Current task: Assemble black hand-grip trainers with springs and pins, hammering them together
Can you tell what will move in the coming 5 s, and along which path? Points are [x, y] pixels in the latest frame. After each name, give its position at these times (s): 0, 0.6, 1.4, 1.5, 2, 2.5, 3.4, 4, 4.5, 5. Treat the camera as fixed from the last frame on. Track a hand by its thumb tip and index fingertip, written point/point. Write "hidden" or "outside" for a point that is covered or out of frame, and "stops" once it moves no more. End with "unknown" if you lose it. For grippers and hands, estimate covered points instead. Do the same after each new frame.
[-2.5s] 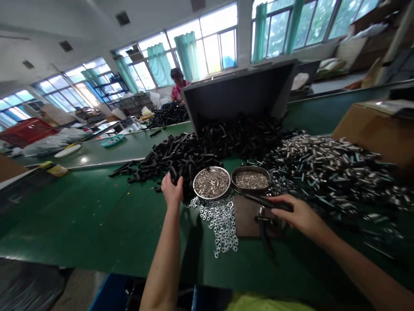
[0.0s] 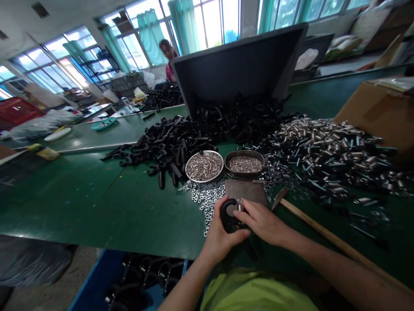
wooden-handled hammer: [333, 239] [333, 239] hidden hidden hidden hidden [284, 207] [283, 222] [331, 238] [300, 207]
black hooked gripper handle: [226, 219] [234, 198] [230, 205] [230, 205] [230, 205] [234, 193] [237, 193] [232, 199] [236, 195] [244, 209]
black gripper handle with spring and knob: [248, 235] [249, 212] [246, 208] [246, 208] [246, 208] [247, 210] [246, 212] [245, 212] [229, 200] [228, 211]
left hand: [248, 233]/[227, 197] [244, 204]/[235, 184] [202, 170]/[203, 171] [202, 169]/[202, 169] [221, 192]/[219, 196] [234, 193]/[234, 196] [242, 195]/[240, 195] [232, 206]/[230, 201] [236, 201]/[237, 193] [250, 218]/[245, 207]
right hand: [234, 211]/[238, 216] [240, 191]/[244, 194] [212, 169]/[213, 169] [214, 164]/[214, 165] [242, 181]/[240, 181] [246, 188]/[246, 184] [262, 187]/[256, 186] [260, 204]/[252, 196] [298, 215]/[297, 204] [251, 165]/[250, 165]

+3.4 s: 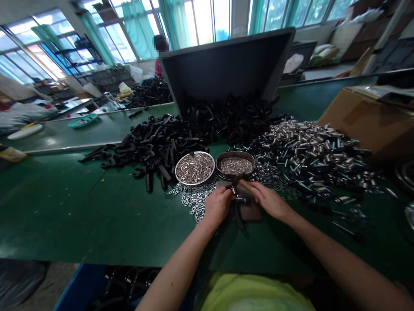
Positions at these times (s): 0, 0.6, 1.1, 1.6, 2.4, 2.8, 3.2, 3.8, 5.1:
wooden-handled hammer: [275, 212] [275, 228] [319, 240] [291, 212] [291, 212] [291, 212] hidden hidden hidden
black hooked gripper handle: [229, 194] [224, 201] [228, 197] [236, 211] [238, 217] [238, 217] [238, 217] [232, 216] [232, 216]
black gripper handle with spring and knob: [238, 214] [237, 214] [220, 202] [220, 214] [221, 214] [221, 214] [221, 214] [218, 208] hidden
left hand: [233, 198]/[231, 197] [224, 209]/[222, 204] [227, 204]/[229, 195] [242, 222]/[237, 210] [238, 168]/[238, 166] [236, 165]/[236, 166] [222, 184]/[219, 183] [227, 203]/[226, 202] [229, 204]/[228, 203]
right hand: [253, 189]/[247, 187] [252, 207]/[243, 198] [287, 216]/[286, 205] [242, 167]/[241, 166] [250, 160]/[247, 160] [242, 176]/[243, 174] [232, 189]/[232, 190] [231, 190]/[231, 191] [231, 192]/[231, 192]

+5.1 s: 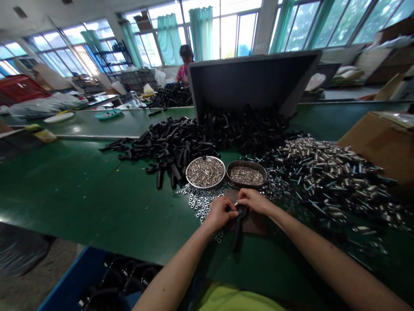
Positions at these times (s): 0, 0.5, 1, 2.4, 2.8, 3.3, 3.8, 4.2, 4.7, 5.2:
wooden-handled hammer: hidden hidden [299, 238] [282, 246] [288, 234] [342, 276] [325, 258] stops
black hooked gripper handle: [239, 226] [238, 227] [241, 229] [242, 235] [242, 232] [171, 215] [167, 220] stops
black gripper handle with spring and knob: hidden [225, 210] [227, 212] [228, 216] [227, 215] [160, 213] [153, 220] stops
silver coil spring: hidden hidden hidden hidden hidden hidden hidden [288, 160] [272, 197] [255, 222]
left hand: [237, 214]/[236, 212] [231, 219]/[236, 208] [227, 226]/[237, 212] [229, 226]/[230, 224] [229, 225]/[229, 224] [166, 215]/[162, 214] [197, 215]/[196, 210] [206, 208]/[207, 204] [205, 203]/[209, 203] [207, 204]/[212, 202]
right hand: [239, 202]/[240, 202] [275, 224]/[273, 214] [287, 225]/[279, 208] [268, 234]/[256, 218] [271, 218]/[263, 208] [307, 242]/[304, 232] [277, 163]/[278, 158] [284, 157]/[286, 157] [272, 192]/[270, 197] [259, 215]/[255, 217]

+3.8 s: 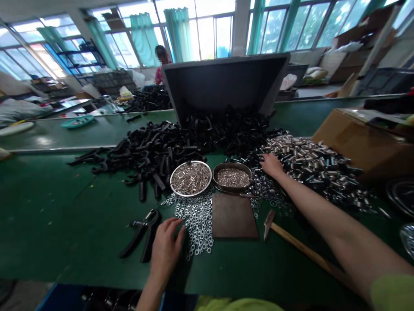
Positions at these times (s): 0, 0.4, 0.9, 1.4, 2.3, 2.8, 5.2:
silver coil spring: hidden [269, 158] [257, 199] [241, 228] [226, 234] [230, 229] [235, 206]
left hand: [183, 227]/[182, 222] [192, 218]/[194, 213] [191, 212]/[196, 211] [194, 213]/[199, 211] [223, 232]/[219, 226] [223, 231]/[220, 226] [228, 149]/[223, 148]
right hand: [260, 162]/[260, 156] [266, 156]/[267, 155] [256, 194]/[255, 199] [245, 220]/[242, 222] [227, 237]/[228, 235] [226, 234]/[226, 227] [236, 207]/[232, 205]

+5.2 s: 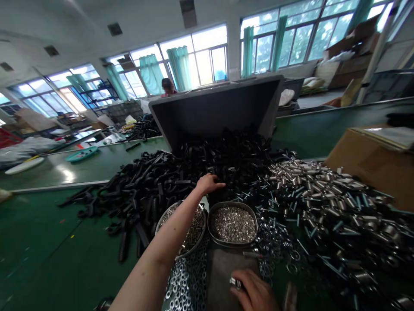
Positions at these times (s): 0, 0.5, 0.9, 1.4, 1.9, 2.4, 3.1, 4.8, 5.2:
silver coil spring: [235, 282] [242, 286] outside outside outside outside outside outside outside
black straight gripper handle: hidden [193, 213] outside outside outside outside outside outside outside
left hand: [224, 184]/[219, 182] [196, 218]/[195, 205] outside outside outside outside outside outside outside
right hand: [237, 284]/[230, 281] [241, 291]/[237, 278] outside outside [276, 254]/[276, 254] outside [254, 240]/[250, 238] outside outside

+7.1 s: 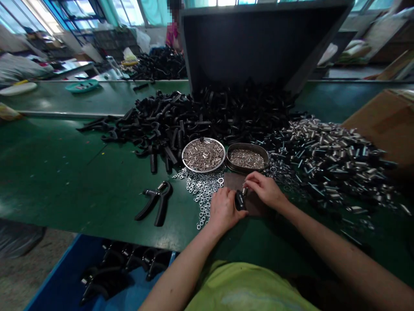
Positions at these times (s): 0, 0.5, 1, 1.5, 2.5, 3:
silver coil spring: [245, 191] [245, 190] [244, 189] [245, 190] [244, 180] [251, 191]
left hand: [246, 213]/[236, 195] [245, 211]/[236, 197] [247, 213]/[243, 189] [248, 212]/[244, 189] [242, 189]/[244, 185] [250, 214]/[247, 190]
right hand: [246, 181]/[245, 182] [241, 193]/[239, 196] [253, 162]/[252, 164] [257, 155]/[252, 157] [250, 188]/[246, 185] [257, 197]/[252, 194]

